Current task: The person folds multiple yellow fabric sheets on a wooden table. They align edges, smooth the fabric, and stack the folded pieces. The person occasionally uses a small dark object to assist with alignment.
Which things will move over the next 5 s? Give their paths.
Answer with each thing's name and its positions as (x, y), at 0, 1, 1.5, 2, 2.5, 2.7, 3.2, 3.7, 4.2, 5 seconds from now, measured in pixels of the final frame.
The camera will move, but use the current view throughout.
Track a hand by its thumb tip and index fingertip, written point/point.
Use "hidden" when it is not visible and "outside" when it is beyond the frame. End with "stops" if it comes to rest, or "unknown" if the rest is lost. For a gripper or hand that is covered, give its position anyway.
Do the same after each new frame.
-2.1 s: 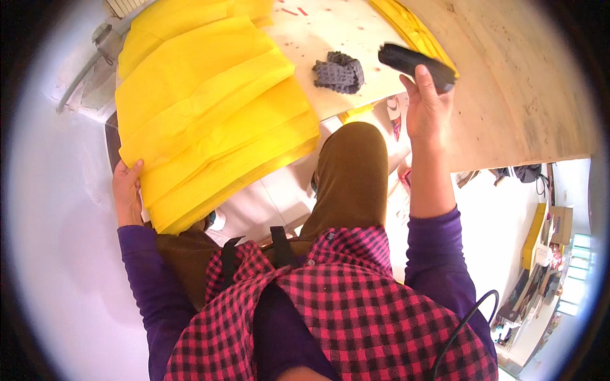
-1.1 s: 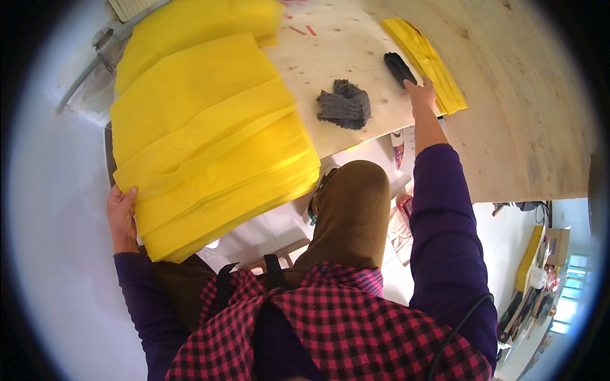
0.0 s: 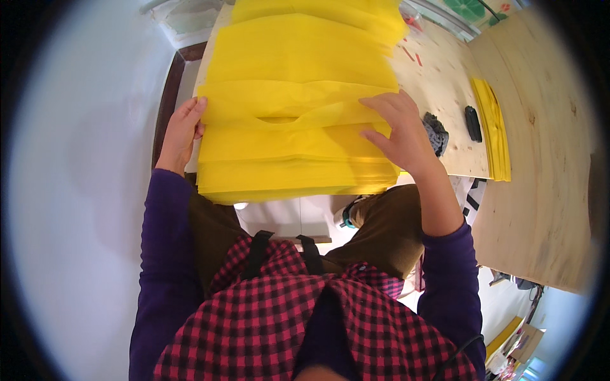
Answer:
left hand: (205, 99)/(212, 102) (219, 107)/(224, 97) (223, 111)/(225, 97) (202, 92)/(213, 95) (216, 105)/(221, 98) (219, 110)/(222, 97) (219, 113)/(222, 96) (203, 94)/(210, 96) (212, 101)/(217, 96) (218, 110)/(218, 92)
right hand: (366, 134)/(365, 98) (338, 170)/(341, 150) (305, 130)/(310, 94) (317, 181)/(321, 151) (326, 184)/(331, 153) (327, 176)/(329, 146) (296, 127)/(305, 91) (312, 170)/(319, 140) (330, 172)/(338, 145) (297, 119)/(306, 85)

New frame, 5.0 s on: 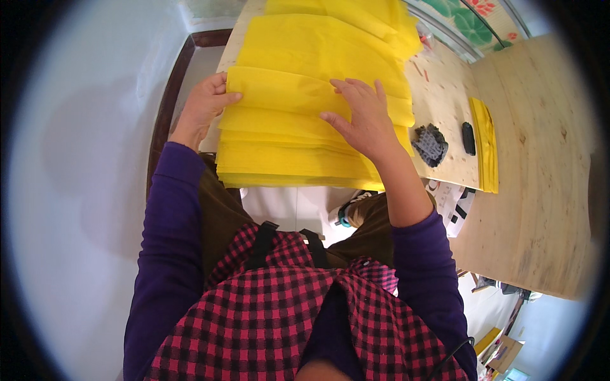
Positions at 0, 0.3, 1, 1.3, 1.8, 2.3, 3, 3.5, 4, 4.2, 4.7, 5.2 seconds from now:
bundle of yellow fabric sheets: (320, 76) (320, 78) (320, 77) (317, 77) (326, 76) (334, 77) (314, 65) (309, 64) (320, 65) (321, 64) (316, 61) (319, 66)
left hand: (243, 93)/(243, 76) (234, 80)/(238, 78) (237, 86)/(239, 75) (233, 87)/(236, 77) (226, 89)/(228, 79) (217, 88)/(221, 79) (209, 85)/(213, 76) (206, 80)/(211, 73) (216, 79)/(222, 74) (218, 80)/(225, 74) (211, 76)/(216, 70) (216, 78)/(218, 76)
right hand: (324, 113)/(335, 83) (329, 146)/(336, 122) (387, 123)/(398, 102) (388, 120)/(398, 88) (389, 126)/(394, 111) (395, 137)/(405, 119) (400, 136)/(425, 125) (418, 142)/(435, 136) (424, 187)/(440, 179) (420, 199)/(434, 190) (419, 195)/(431, 187) (426, 195)/(426, 194)

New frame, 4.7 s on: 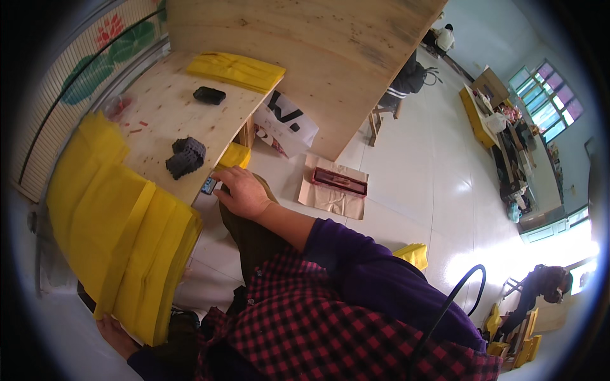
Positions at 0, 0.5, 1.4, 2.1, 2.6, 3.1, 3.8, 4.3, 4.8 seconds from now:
bundle of yellow fabric sheets: (108, 227) (109, 231) (108, 227) (108, 233) (109, 232) (111, 233) (116, 237) (113, 239) (110, 241)
left hand: (101, 312)/(99, 306) (102, 312)/(102, 309) (100, 313)/(99, 309) (102, 313)/(101, 308) (105, 314)/(102, 308) (104, 314)/(101, 307) (110, 315)/(105, 311) (116, 320)/(104, 311) (119, 320)/(107, 310)
right hand: (218, 193)/(215, 177) (218, 187)/(218, 185) (210, 190)/(223, 192) (213, 189)/(215, 187) (212, 191)/(222, 192) (210, 191)/(218, 192) (176, 194)/(162, 167) (169, 201)/(150, 176) (166, 196)/(149, 176)

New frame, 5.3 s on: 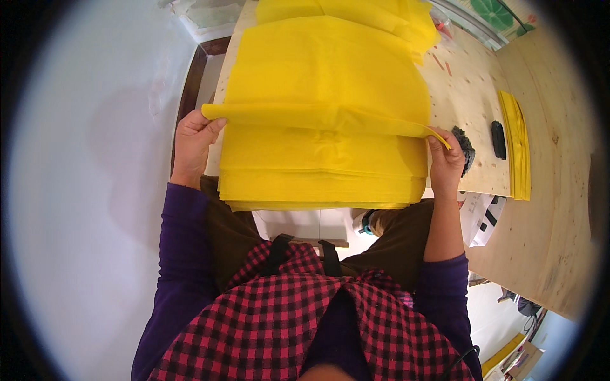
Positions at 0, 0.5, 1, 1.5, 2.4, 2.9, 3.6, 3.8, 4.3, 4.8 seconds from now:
left hand: (221, 121)/(224, 109) (217, 109)/(219, 99) (220, 112)/(223, 103) (206, 124)/(205, 109) (224, 121)/(225, 111) (230, 116)/(233, 114) (219, 104)/(219, 98) (219, 101)/(221, 95) (231, 106)/(232, 102) (230, 106)/(230, 107)
right hand: (429, 137)/(428, 130) (437, 130)/(434, 122) (438, 128)/(434, 122) (429, 130)/(425, 124) (426, 129)/(422, 131) (421, 119)/(423, 130) (434, 122)/(430, 119) (434, 119)/(432, 124) (423, 120)/(427, 132) (418, 120)/(421, 126)

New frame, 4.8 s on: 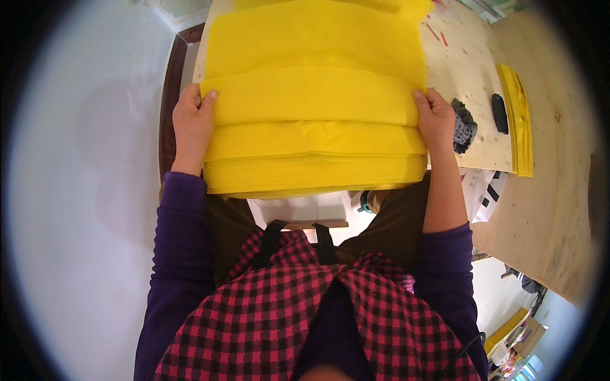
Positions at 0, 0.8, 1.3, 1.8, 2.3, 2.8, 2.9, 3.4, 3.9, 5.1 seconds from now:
bundle of yellow fabric sheets: (315, 65) (316, 63) (315, 62) (313, 64) (311, 59) (308, 54) (308, 53) (313, 57) (317, 58) (310, 51)
left hand: (209, 92)/(210, 94) (219, 90)/(209, 97) (219, 87)/(210, 94) (218, 89)/(212, 96) (199, 85)/(201, 81) (381, 119)/(375, 79) (375, 107)/(361, 70) (291, 90)/(275, 59) unknown
right hand: (414, 93)/(418, 99) (438, 85)/(450, 75) (217, 154)/(225, 98) (370, 106)/(395, 77) unknown

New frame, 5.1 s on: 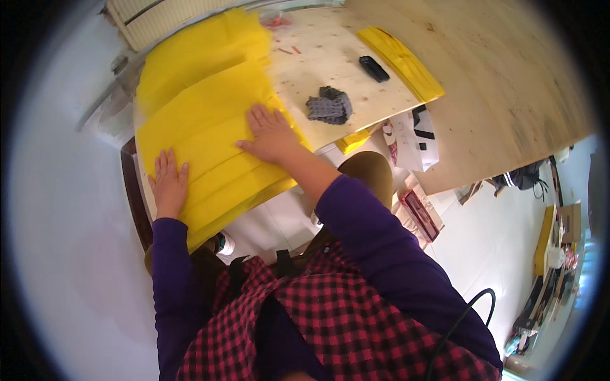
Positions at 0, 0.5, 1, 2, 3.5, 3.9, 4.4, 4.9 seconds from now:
left hand: (184, 166)/(169, 150) (174, 163)/(163, 148) (167, 162)/(158, 147) (176, 163)/(163, 148) (190, 164)/(172, 149) (189, 163)/(171, 148) (154, 177)/(157, 171) (157, 179)/(166, 171)
right hand: (239, 143)/(251, 110) (299, 151)/(320, 120) (360, 182)/(376, 158) (359, 181)/(373, 156) (296, 108)/(287, 115) (285, 106)/(287, 108) (288, 97)/(287, 98) (294, 102)/(292, 103)

